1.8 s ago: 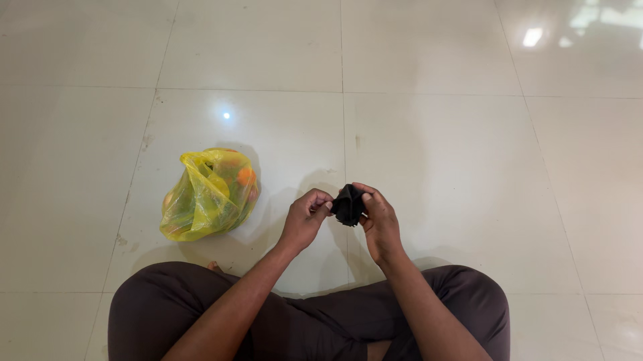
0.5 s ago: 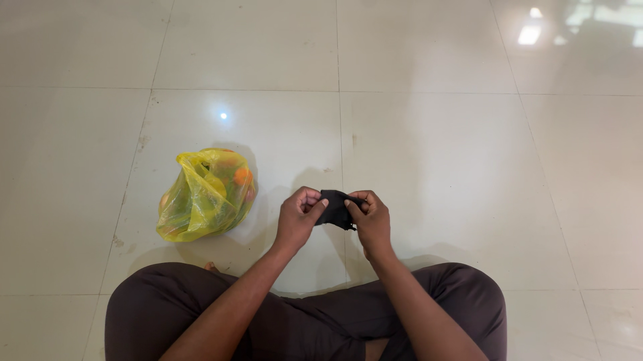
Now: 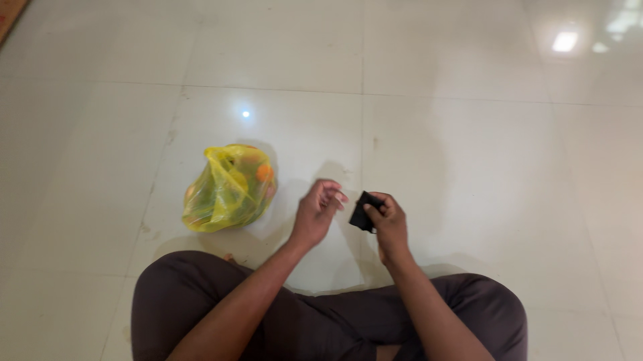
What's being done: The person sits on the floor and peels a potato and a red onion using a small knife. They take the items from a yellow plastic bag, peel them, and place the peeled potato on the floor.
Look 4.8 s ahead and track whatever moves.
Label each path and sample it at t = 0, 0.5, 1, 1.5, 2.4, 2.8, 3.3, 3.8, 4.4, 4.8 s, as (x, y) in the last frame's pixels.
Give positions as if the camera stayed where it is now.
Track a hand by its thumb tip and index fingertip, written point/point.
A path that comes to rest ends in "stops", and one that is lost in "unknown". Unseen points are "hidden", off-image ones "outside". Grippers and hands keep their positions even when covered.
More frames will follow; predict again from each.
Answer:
small black cloth: (364, 212) (363, 213) (361, 215) (321, 230) (287, 247) hidden hidden hidden hidden hidden
yellow plastic bag of vegetables: (230, 189) (232, 188) (247, 186) (248, 182) (259, 201) (263, 193) (260, 195) (263, 196) (260, 201) (256, 203)
left hand: (339, 195)/(339, 188) (262, 171)/(250, 153) (249, 170)/(230, 157) (246, 162)/(224, 151) (238, 149)/(239, 153) (235, 148)/(235, 153) (277, 201)/(282, 190) (279, 196)/(278, 177) (273, 199)/(258, 173) (292, 199)/(296, 188)
right hand: (367, 203)/(366, 194) (365, 208)/(362, 200) (360, 213)/(355, 199) (329, 232)/(312, 210) (304, 261)/(268, 247) (340, 213)/(320, 193) (332, 219)/(319, 207) (333, 224)/(311, 203) (341, 218)/(320, 199) (341, 222)/(321, 206)

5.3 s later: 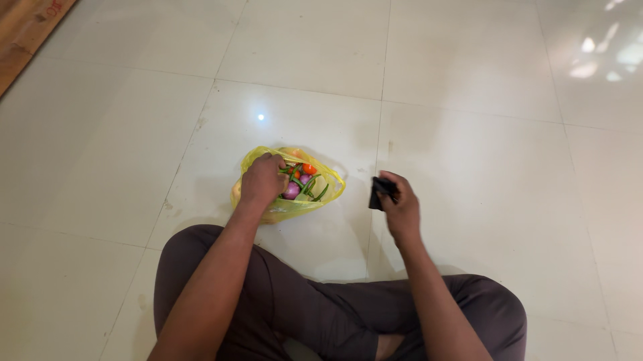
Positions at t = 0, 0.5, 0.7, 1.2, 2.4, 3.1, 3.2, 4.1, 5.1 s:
small black cloth: (380, 194) (389, 204) (384, 200) (375, 209) (360, 195) (362, 199) (369, 196) (362, 192) (373, 191)
yellow plastic bag of vegetables: (284, 185) (283, 168) stops
small brown potato: hidden hidden (284, 176) hidden (358, 191) (359, 198) (361, 200) (357, 191) (367, 205)
left hand: (284, 178)/(281, 167) (286, 187)/(275, 160) (292, 189)/(283, 169) (303, 195)/(314, 182) (356, 194)/(358, 184) (363, 213)/(361, 188) (364, 214)/(362, 189) (356, 198)/(357, 185) (366, 212)/(366, 192)
right hand: (381, 194)/(383, 174) (390, 203)/(391, 190) (386, 197)/(384, 187) (377, 203)/(370, 197) (367, 208)/(361, 191) (370, 207)/(363, 191) (376, 204)/(369, 186) (373, 206)/(364, 190) (382, 200)/(371, 182)

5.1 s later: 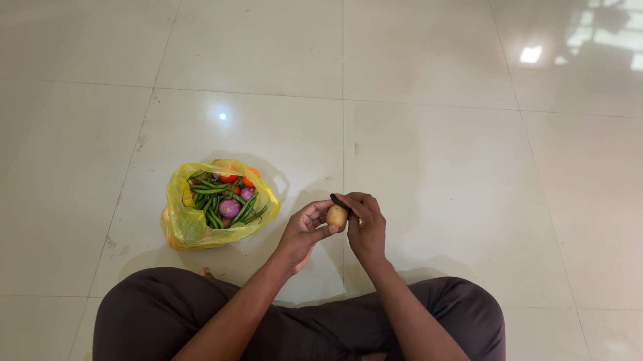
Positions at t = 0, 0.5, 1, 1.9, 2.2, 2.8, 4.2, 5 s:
small black cloth: (342, 203) (340, 208) (331, 212) (344, 204) (329, 214) (333, 215) (343, 212) (340, 213)
small brown potato: (337, 218) (335, 214) (329, 211) (334, 211) (330, 205) (329, 203) (332, 212) (333, 216)
left hand: (336, 226)/(336, 204) (338, 230)/(334, 202) (330, 219)/(331, 201) (331, 224)/(334, 197) (326, 220)/(328, 193) (329, 221)/(327, 191) (331, 222)/(333, 195) (334, 231)/(332, 200)
right hand: (352, 211)/(339, 194) (350, 214)/(338, 198) (344, 219)/(332, 204) (352, 211)/(342, 193) (340, 221)/(328, 205) (339, 223)/(326, 211) (350, 216)/(339, 199) (351, 218)/(338, 201)

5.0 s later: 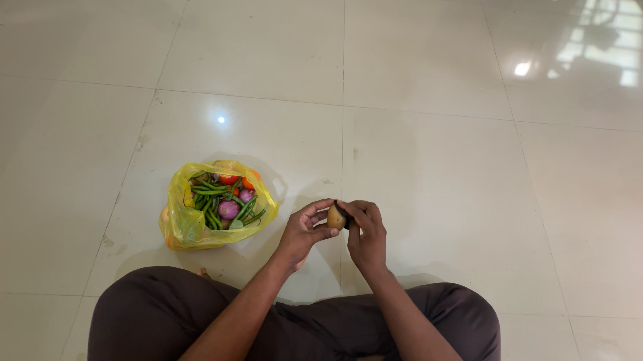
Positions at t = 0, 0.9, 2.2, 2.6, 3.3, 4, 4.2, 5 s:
small brown potato: (337, 217) (326, 210) (333, 216) (331, 210) (335, 216) (327, 206) (325, 205) (331, 214)
left hand: (337, 231)/(335, 201) (335, 225)/(327, 197) (335, 226)/(334, 202) (335, 227)/(333, 200) (333, 224)/(333, 200) (326, 215)/(327, 197) (323, 212)/(321, 196) (331, 223)/(329, 200)
right hand: (354, 218)/(341, 201) (344, 225)/(335, 207) (349, 219)/(338, 203) (345, 218)/(336, 204) (350, 216)/(340, 199) (348, 218)/(340, 199) (341, 223)/(333, 206) (348, 220)/(336, 203)

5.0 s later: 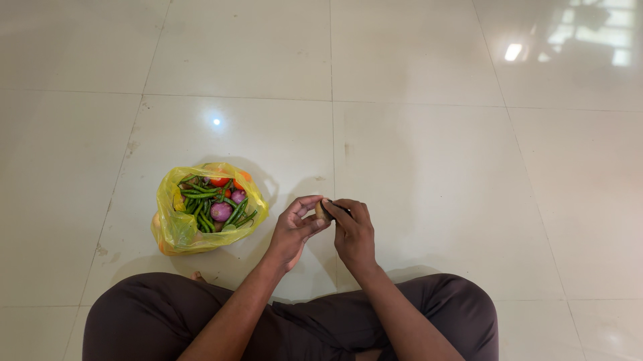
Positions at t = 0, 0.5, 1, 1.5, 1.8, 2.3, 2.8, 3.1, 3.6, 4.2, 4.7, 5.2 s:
right hand: (340, 217)/(327, 200) (335, 219)/(323, 206) (343, 212)/(330, 195) (336, 220)/(324, 205) (344, 214)/(332, 195) (332, 225)/(320, 211) (343, 215)/(331, 198) (332, 222)/(321, 208) (340, 217)/(329, 199) stops

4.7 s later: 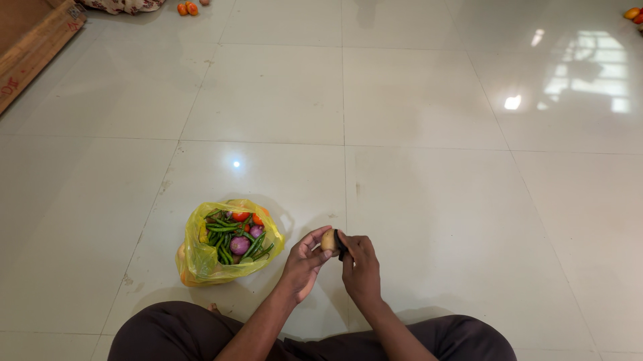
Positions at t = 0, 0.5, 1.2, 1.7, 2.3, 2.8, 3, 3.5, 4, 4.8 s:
left hand: (331, 252)/(330, 228) (335, 255)/(334, 234) (332, 250)/(332, 234) (326, 245)/(321, 229) (329, 247)/(327, 228) (332, 257)/(333, 231) (326, 250)/(332, 227) (329, 248)/(329, 228) (327, 239)/(329, 223) (331, 249)/(331, 230)

